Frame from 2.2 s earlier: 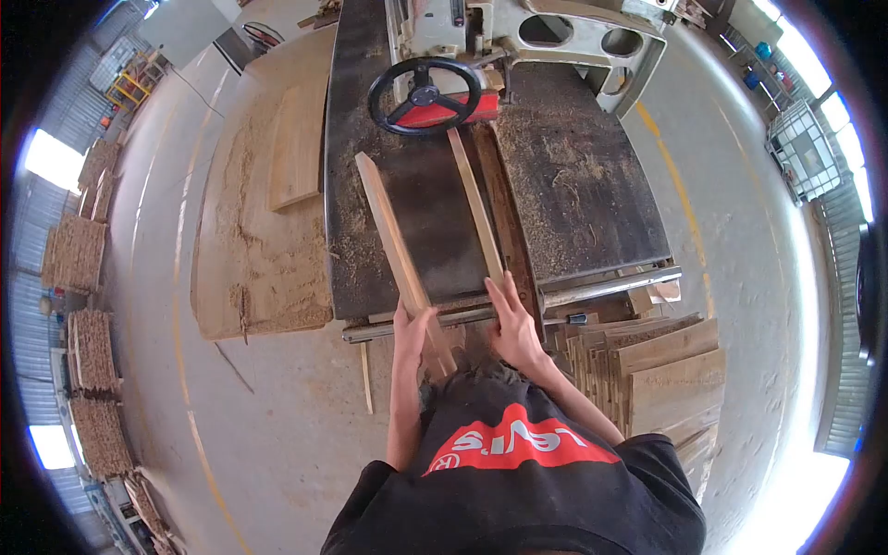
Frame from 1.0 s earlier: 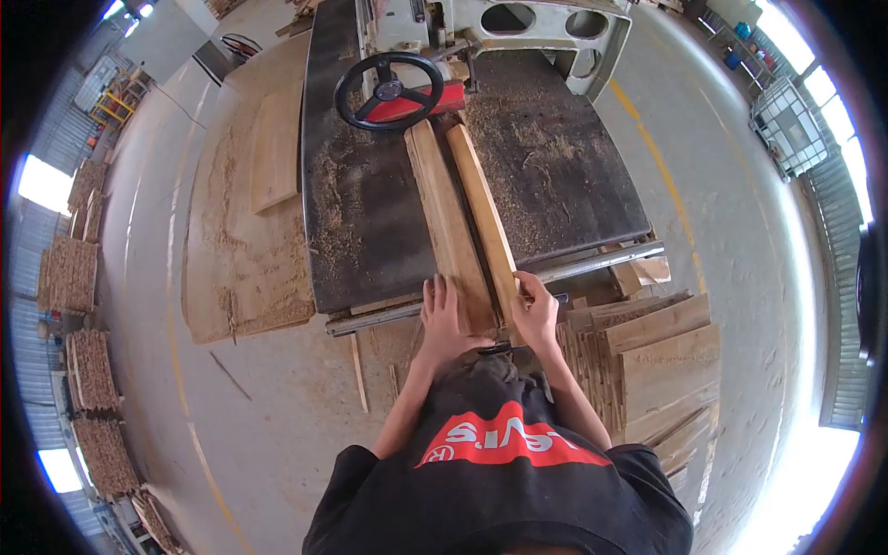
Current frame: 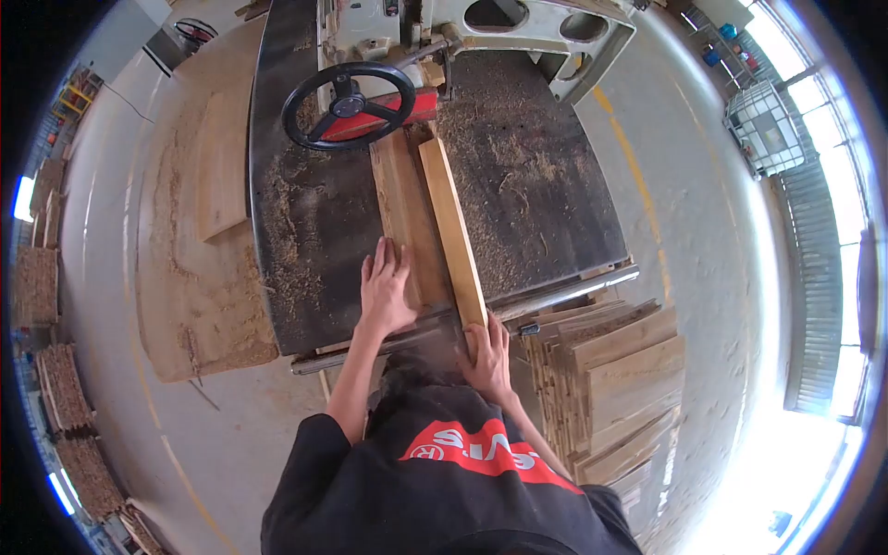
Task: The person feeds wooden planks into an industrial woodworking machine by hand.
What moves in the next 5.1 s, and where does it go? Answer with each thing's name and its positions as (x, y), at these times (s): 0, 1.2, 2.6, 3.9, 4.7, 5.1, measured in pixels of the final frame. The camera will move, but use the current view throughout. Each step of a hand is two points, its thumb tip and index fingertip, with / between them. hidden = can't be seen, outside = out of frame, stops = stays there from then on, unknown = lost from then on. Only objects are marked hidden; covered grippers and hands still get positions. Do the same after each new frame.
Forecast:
reddish wooden plank: (411, 222) (378, 166) hidden hidden hidden hidden
wide wooden plank: (222, 164) (222, 164) (224, 165) (266, 352) (361, 320) (382, 296)
left hand: (422, 308)/(404, 248) (367, 210)/(336, 173) (237, 207)/(202, 209) (273, 413)/(277, 366) (341, 380)/(321, 373) (355, 354)/(338, 345)
right hand: (462, 350)/(471, 326) (458, 346)/(468, 325) (465, 346)/(490, 308) (458, 348)/(476, 317) (413, 409)/(416, 403) (434, 373)/(427, 377)

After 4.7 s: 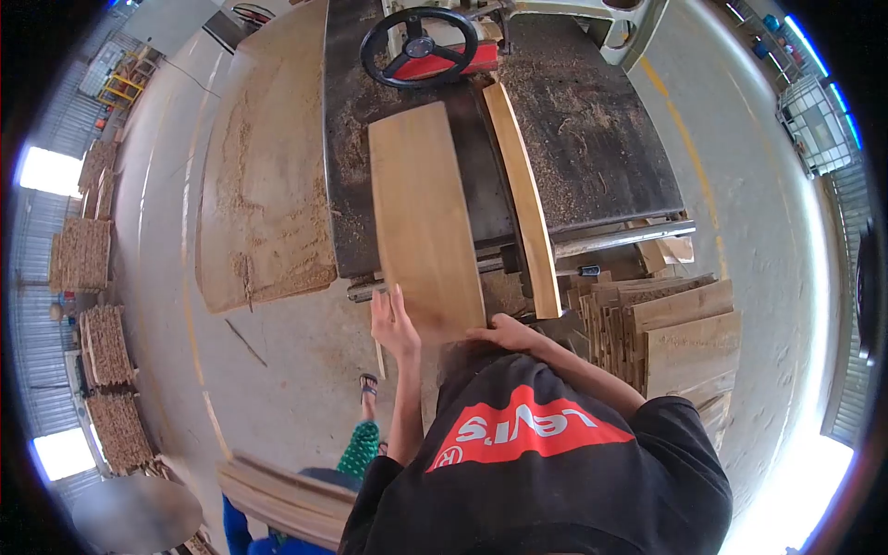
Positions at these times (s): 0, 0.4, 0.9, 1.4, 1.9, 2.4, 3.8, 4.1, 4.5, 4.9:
wide wooden plank: (425, 219) (443, 200) (426, 178) (377, 159) (366, 146) (378, 139) (205, 68) stops
left hand: (397, 287)/(377, 287) (415, 264)/(398, 262) (422, 237)/(407, 238) (422, 211)/(409, 214) (385, 231)/(379, 227) (363, 330)/(360, 330) (404, 352)/(402, 350) (336, 268)/(334, 266) (301, 179)/(276, 165) (309, 168)/(277, 155)
right hand: (468, 333)/(471, 331) (492, 297)/(485, 305) (496, 287)/(486, 291) (490, 261)/(482, 275) (474, 191)/(469, 202) (462, 145)/(459, 154) (451, 155)/(452, 159) stops

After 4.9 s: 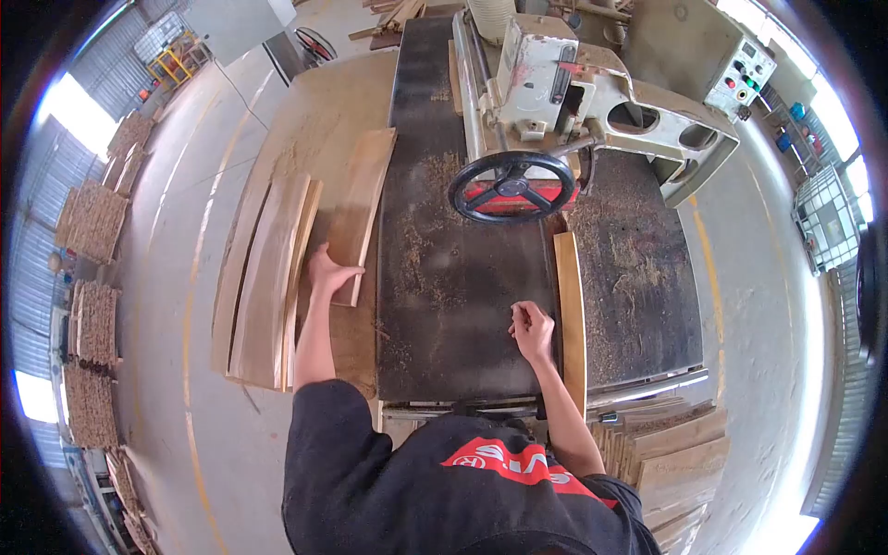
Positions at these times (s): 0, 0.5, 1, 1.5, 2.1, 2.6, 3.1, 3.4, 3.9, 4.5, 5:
medium-width wooden plank: (357, 215) (381, 312) (424, 378) (454, 372) (509, 377) (530, 341) (519, 297) (510, 266) (514, 241) (514, 241) hidden
tapered wooden plank: (271, 277) (271, 277) (271, 277) (271, 277) (271, 277) (271, 277) (271, 277) (271, 277) (274, 275) (387, 363) (484, 403)
left hand: (358, 270)/(324, 243) (358, 373)/(388, 346) (402, 438)/(451, 404) (461, 432)/(463, 408) (532, 444)/(498, 416) (527, 402)/(515, 373) (478, 342)/(464, 309) (330, 294)/(308, 271) (294, 294)/(253, 272) (346, 358)/(369, 336) (444, 396)/(493, 367)
right hand: (516, 307)/(515, 309) (514, 325)/(514, 322) (506, 401)/(511, 385) (498, 485)/(514, 442) (517, 460)/(501, 458) (528, 420)/(515, 429) (531, 350)/(519, 363) (532, 317)/(519, 330) (529, 295)/(516, 297) (425, 484)/(418, 445) (510, 503)/(516, 472)

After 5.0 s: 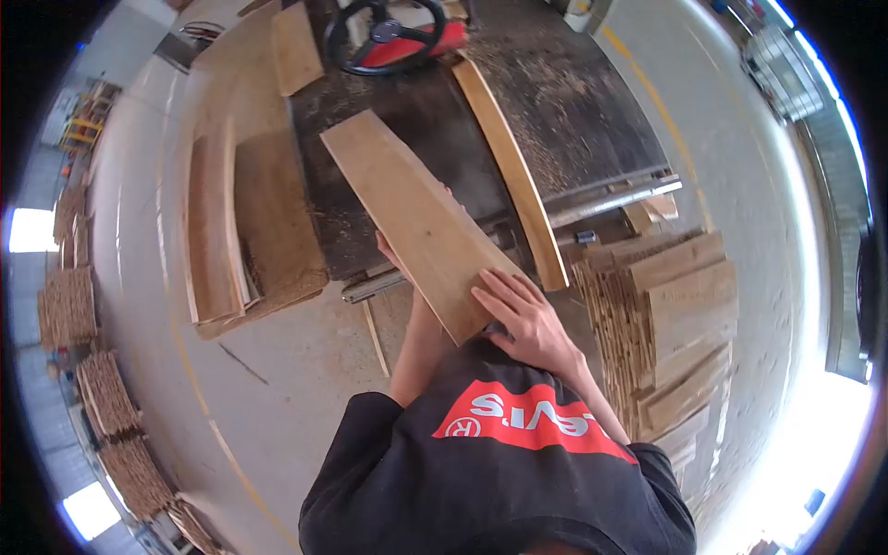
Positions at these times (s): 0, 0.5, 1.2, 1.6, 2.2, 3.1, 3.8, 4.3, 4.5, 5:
wide wooden plank: (296, 49) (296, 49) (296, 49) (296, 49) (287, 43) (293, 233) (418, 217) (430, 173) (429, 166) (423, 148)
tapered wooden plank: (420, 225) (460, 204) (425, 125) (395, 94) (333, 47) (267, 102) stops
left hand: (375, 230)/(418, 186) (403, 185)/(407, 191) (406, 145)/(422, 142) (350, 100)/(367, 103) (321, 73)/(280, 82) (300, 317)/(338, 250) (435, 331)/(418, 296) (475, 282)/(427, 237) (476, 280)/(431, 230) (462, 250)/(422, 201)
right hand: (493, 337)/(479, 287) (495, 324)/(492, 313) (490, 237)/(482, 259) (476, 186)/(469, 210) (444, 125)/(443, 144) (432, 178)/(430, 182) (460, 243)/(454, 249) (459, 243)/(480, 197) (458, 236)/(478, 193) (448, 204)/(466, 166)

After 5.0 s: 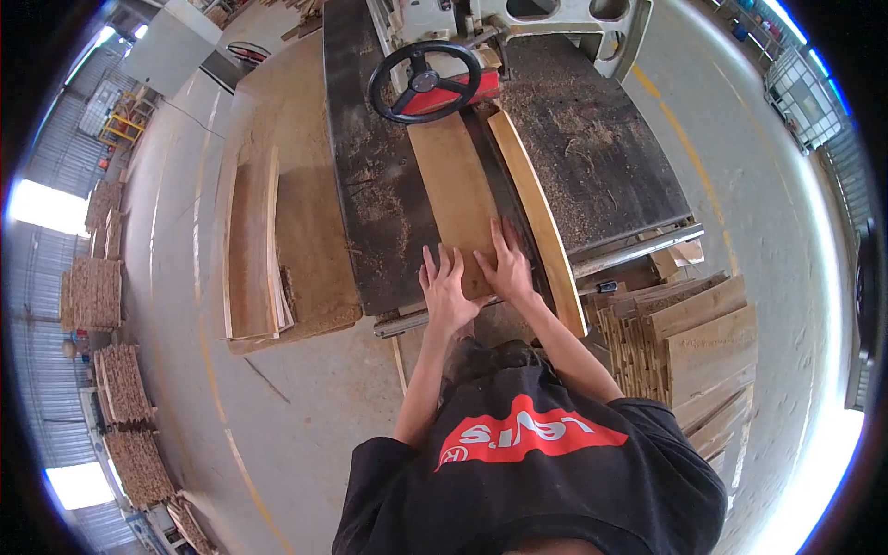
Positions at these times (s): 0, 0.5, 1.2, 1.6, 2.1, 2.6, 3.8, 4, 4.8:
wide wooden plank: (458, 198) (447, 169) (437, 137) (425, 128) hidden hidden hidden hidden hidden
tapered wooden plank: (321, 166) (321, 166) (321, 166) (321, 166) (321, 166) (321, 166) (321, 166) (321, 166) (266, 165)
slim wooden plank: (226, 249) (226, 249) (226, 249) (226, 249) (230, 262) (353, 227) (494, 200) (479, 182) (441, 135)
left hand: (489, 298)/(455, 250) (474, 248)/(443, 203) (432, 188)/(398, 161) (239, 242)/(209, 250) (232, 268)/(213, 275) (324, 258)/(340, 252) (470, 231)/(492, 226) (458, 211)/(487, 204) (344, 193)/(310, 191)
right hand: (479, 253)/(497, 218) (469, 203)/(483, 176) (465, 160)/(475, 138) (470, 190)/(471, 171) (472, 187)/(470, 175) (472, 187)/(472, 177) (521, 290)/(512, 311) (514, 262)/(505, 285) (482, 172)/(473, 190)

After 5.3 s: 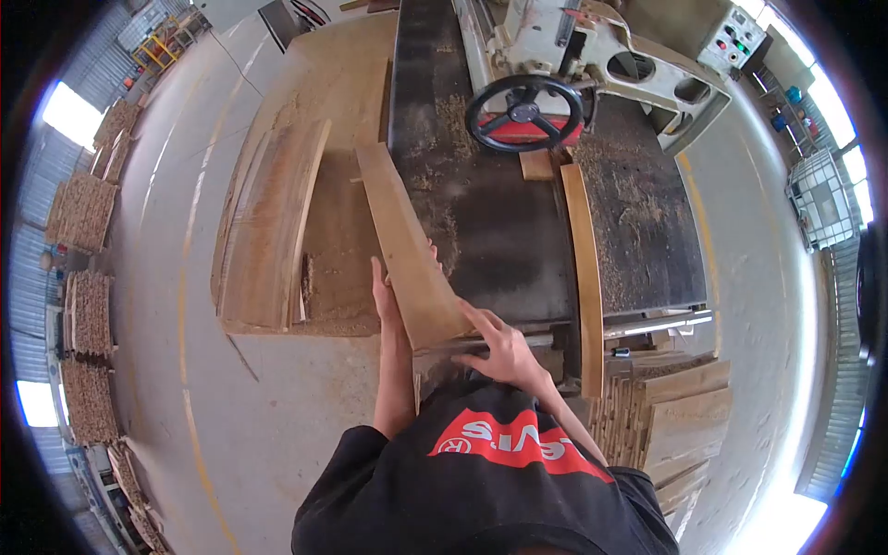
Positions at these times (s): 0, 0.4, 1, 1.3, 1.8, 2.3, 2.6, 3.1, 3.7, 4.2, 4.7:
tapered wooden plank: (411, 250) (505, 278) (556, 276) (550, 282) (538, 292) (540, 290) (543, 280) (542, 249) (534, 229) (534, 214) (534, 242)
left hand: (379, 254)/(418, 239) (490, 291)/(501, 289) (550, 311)/(537, 296) (528, 281)/(542, 290) (505, 290)/(531, 298) (509, 290)/(532, 291) (525, 288)/(521, 271) (534, 355)/(524, 293) (519, 316)/(519, 272) (518, 295)/(519, 250) (513, 353)/(516, 298)
right hand: (463, 355)/(466, 300) (531, 386)/(543, 369) (546, 381)/(540, 381) (542, 390)/(552, 379) (535, 401)/(554, 372) (538, 399)/(571, 354) (538, 385)/(571, 342) (543, 339)/(561, 308) (539, 318)/(554, 287) (539, 295)/(556, 261) (534, 326)/(559, 301)

